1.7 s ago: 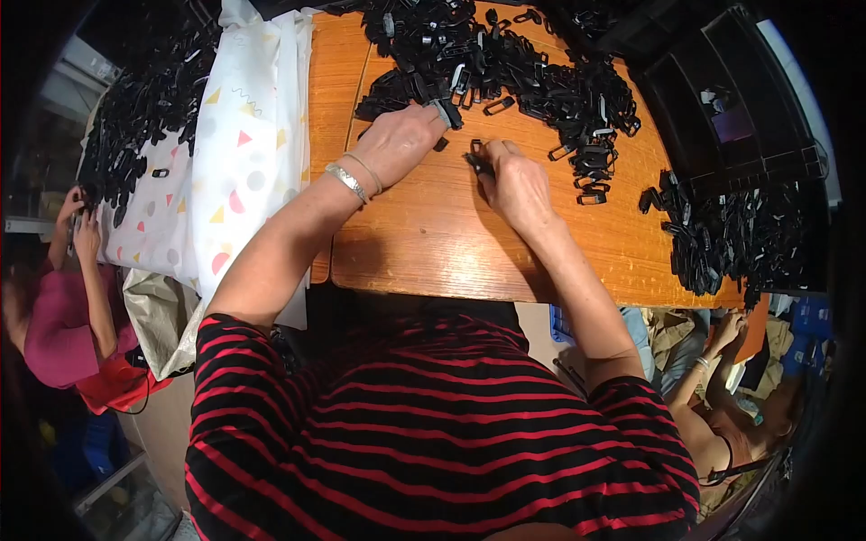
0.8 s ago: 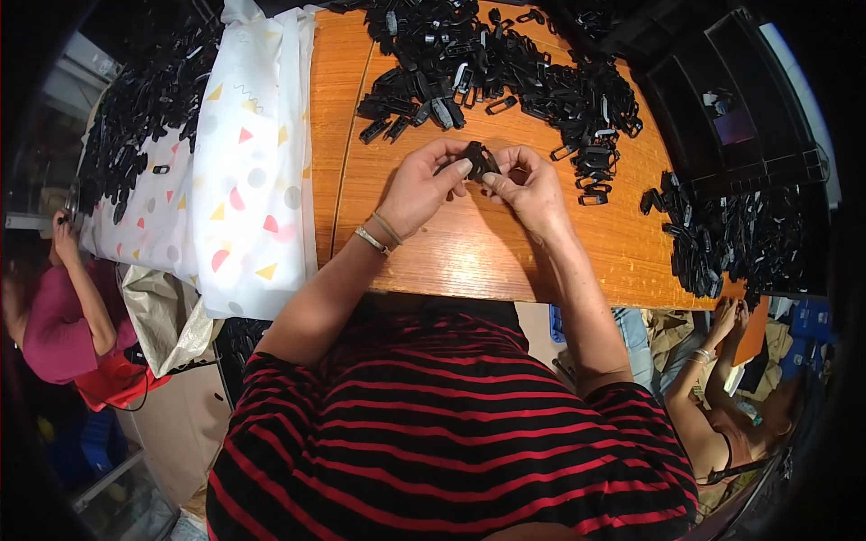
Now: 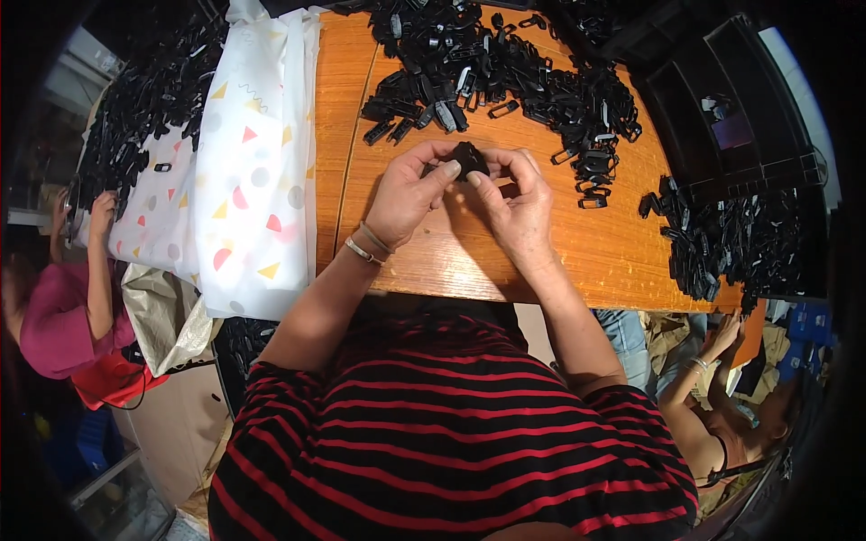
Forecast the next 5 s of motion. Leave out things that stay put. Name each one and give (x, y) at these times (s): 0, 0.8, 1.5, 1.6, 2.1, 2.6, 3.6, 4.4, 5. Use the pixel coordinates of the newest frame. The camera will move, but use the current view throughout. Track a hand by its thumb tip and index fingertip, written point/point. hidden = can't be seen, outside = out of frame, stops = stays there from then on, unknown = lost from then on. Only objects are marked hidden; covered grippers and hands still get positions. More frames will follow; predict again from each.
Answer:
black plastic buckle frame: hidden (467, 169) (462, 172) (460, 172) (467, 189) (465, 190) (445, 181) hidden hidden
black plastic buckle insert: hidden hidden hidden hidden hidden (405, 159) (428, 173) hidden hidden
left hand: (456, 164)/(464, 151) (440, 199)/(443, 214) (241, 322)/(238, 313) (264, 279)/(262, 268) (369, 137)/(385, 127) (395, 175)/(392, 163) (423, 184)/(427, 165) (442, 180)/(447, 195) (418, 138)/(403, 131)
right hand: (474, 176)/(482, 157) (422, 237)/(445, 200) (474, 178)/(475, 161) (474, 180)/(473, 164) (477, 191)/(480, 181) (467, 198)/(474, 182) (440, 190)/(448, 177) (425, 214)/(443, 195) (500, 129)/(500, 116)

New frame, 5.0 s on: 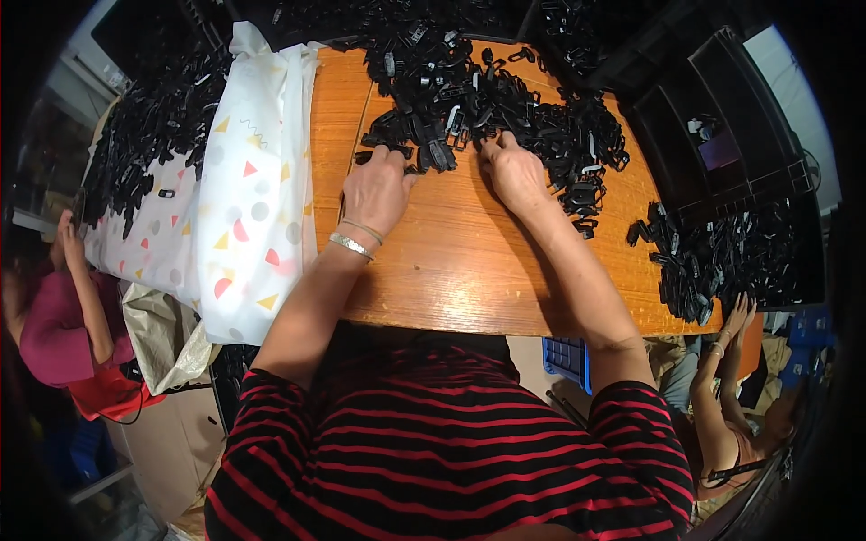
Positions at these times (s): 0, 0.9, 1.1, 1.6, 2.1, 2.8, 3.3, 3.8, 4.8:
black plastic buckle insert: hidden (427, 201) (440, 202) (438, 198) (437, 198) (433, 208) (440, 226) hidden hidden
black plastic buckle frame: hidden (477, 200) (459, 207) (453, 207) (457, 200) (448, 218) hidden hidden hidden
black plastic buckle frame: (488, 151) (488, 151) (488, 151) (488, 151) (488, 151) (488, 151) (488, 151) (493, 151) (476, 191)
left hand: (410, 175)/(396, 169) (429, 205)/(426, 192) (438, 205)/(442, 199) (433, 203)/(443, 195) (429, 203)/(438, 190) (436, 216)/(442, 196) (441, 203)/(452, 225) (429, 156)/(411, 155) (439, 188)/(439, 173)
right hand: (490, 164)/(489, 152) (486, 210)/(483, 187) (464, 216)/(463, 195) (462, 213)/(454, 189) (452, 214)/(457, 196) (444, 227)/(449, 207) (425, 238)/(444, 210) (492, 155)/(496, 139) (476, 206)/(482, 196)

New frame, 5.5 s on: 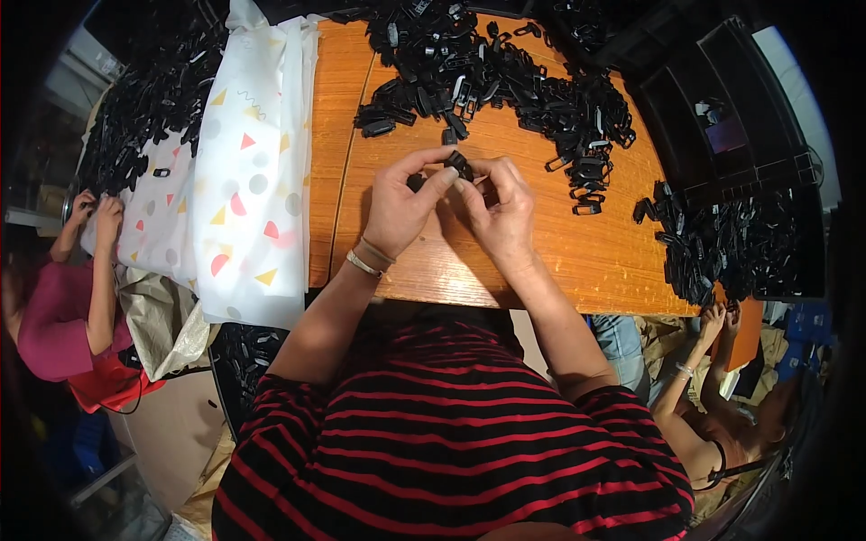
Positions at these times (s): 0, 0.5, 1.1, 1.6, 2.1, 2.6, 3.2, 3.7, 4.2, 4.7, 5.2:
black plastic buckle insert: (453, 162) (444, 206) hidden hidden hidden hidden hidden hidden hidden hidden hidden
black plastic buckle insert: hidden hidden hidden hidden hidden hidden hidden hidden (509, 159) (491, 162) (446, 211)
black plastic buckle frame: hidden hidden hidden hidden hidden hidden (537, 201) (532, 205) (534, 168) (505, 172) hidden
black plastic buckle frame: hidden hidden hidden (519, 187) (483, 185) stops
left hand: (452, 174)/(454, 153) (440, 188)/(453, 191) (260, 345)/(263, 352) (222, 332)/(224, 343) (347, 223)/(351, 221) (389, 212)/(388, 212) (513, 172)/(508, 163) (517, 180)/(514, 166) (508, 165)/(510, 149) (488, 170)/(492, 151) (450, 210)/(460, 207)
right hand: (462, 182)/(470, 168) (430, 220)/(445, 179) (550, 194)/(556, 177) (555, 194)/(550, 168) (586, 186)/(590, 171) (538, 182)/(535, 163) (540, 207)/(549, 199) (537, 215)/(549, 208) (531, 182)/(541, 167) (501, 182)/(509, 163) (451, 231)/(470, 201)

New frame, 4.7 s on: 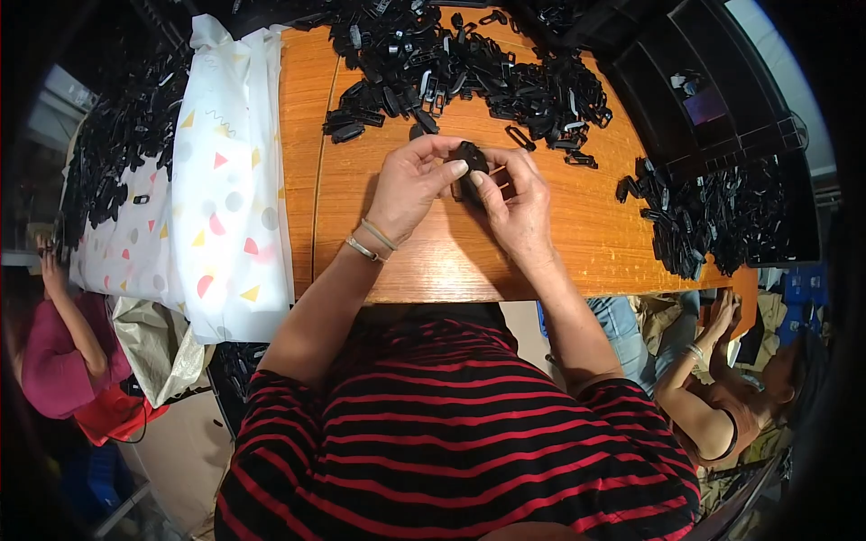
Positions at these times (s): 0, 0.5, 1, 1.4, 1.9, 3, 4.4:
black plastic buckle insert: (464, 156) (423, 209) hidden hidden hidden hidden hidden
black plastic buckle insert: (417, 131) (417, 131) (417, 131) (418, 145) (421, 154) (413, 169) hidden
black plastic buckle frame: (458, 179) (458, 179) (458, 179) (461, 168) (463, 155) (434, 177) hidden
left hand: (461, 164)/(464, 144) (427, 207)/(437, 203) (415, 189)/(421, 206) (411, 142)/(414, 133) (420, 155)/(418, 145) (419, 180)/(423, 159) (306, 230)/(305, 218)
right hand: (476, 174)/(483, 155) (430, 229)/(446, 197) (420, 235)/(432, 211) (454, 187)/(465, 170) (450, 172)/(451, 151) (432, 188)/(436, 171) (436, 179)/(439, 164)

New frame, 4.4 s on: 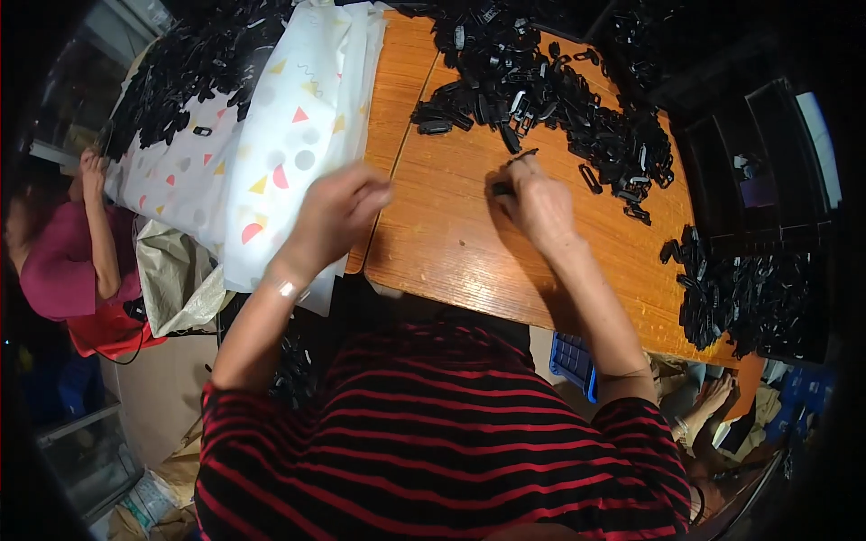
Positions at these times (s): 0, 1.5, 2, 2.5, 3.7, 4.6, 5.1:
black plastic buckle insert: hidden (463, 173) (461, 173) (460, 197) hidden hidden hidden
black plastic buckle frame: hidden hidden hidden hidden (505, 169) (500, 152) (497, 168)
left hand: (374, 207)/(376, 196) (462, 183)/(466, 165) (455, 180)/(462, 161) (460, 195)/(469, 187) (435, 127)/(428, 117) (459, 159)/(465, 146) (459, 162)/(465, 147)
right hand: (504, 194)/(510, 181) (478, 184)/(487, 171) (473, 191)/(479, 176) (456, 212)/(477, 180) (495, 179)/(502, 166) (505, 161)/(513, 139) (488, 176)/(497, 161)

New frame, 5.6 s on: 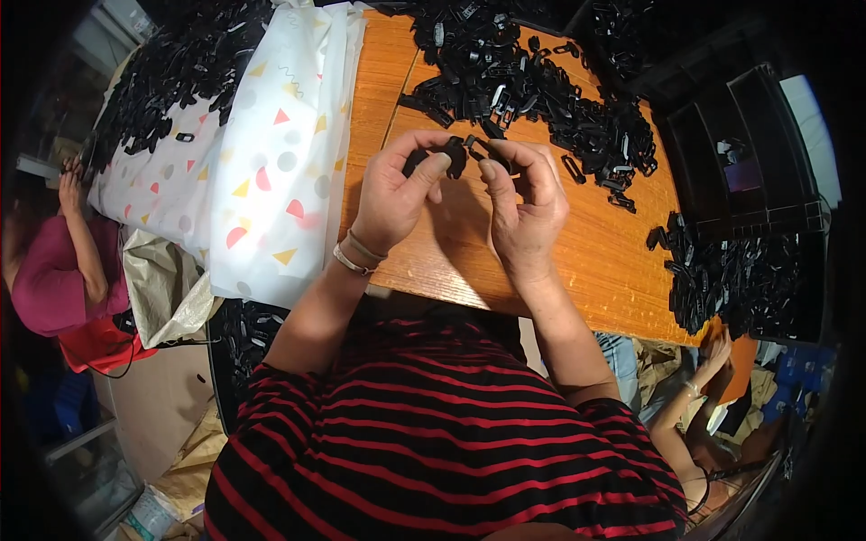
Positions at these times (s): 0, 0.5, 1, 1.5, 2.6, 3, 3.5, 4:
black plastic buckle insert: (453, 156) (455, 158) (435, 213) (256, 323) hidden hidden hidden hidden
black plastic buckle frame: (483, 150) (472, 171) hidden hidden hidden hidden hidden hidden
black plastic buckle insert: hidden hidden (552, 194) (546, 186) (539, 162) stops
left hand: (444, 157)/(449, 141) (451, 169)/(456, 151) (431, 197)/(445, 201) (264, 322)/(258, 316) (439, 162)/(440, 147) (438, 156)/(446, 144) (440, 162)/(444, 143) (440, 177)/(448, 192)
right hand: (485, 161)/(494, 146) (462, 178)/(475, 163) (413, 227)/(437, 185) (524, 214)/(534, 198) (478, 169)/(487, 154) (461, 167)/(466, 153) (459, 171)/(465, 155) (430, 211)/(450, 180)

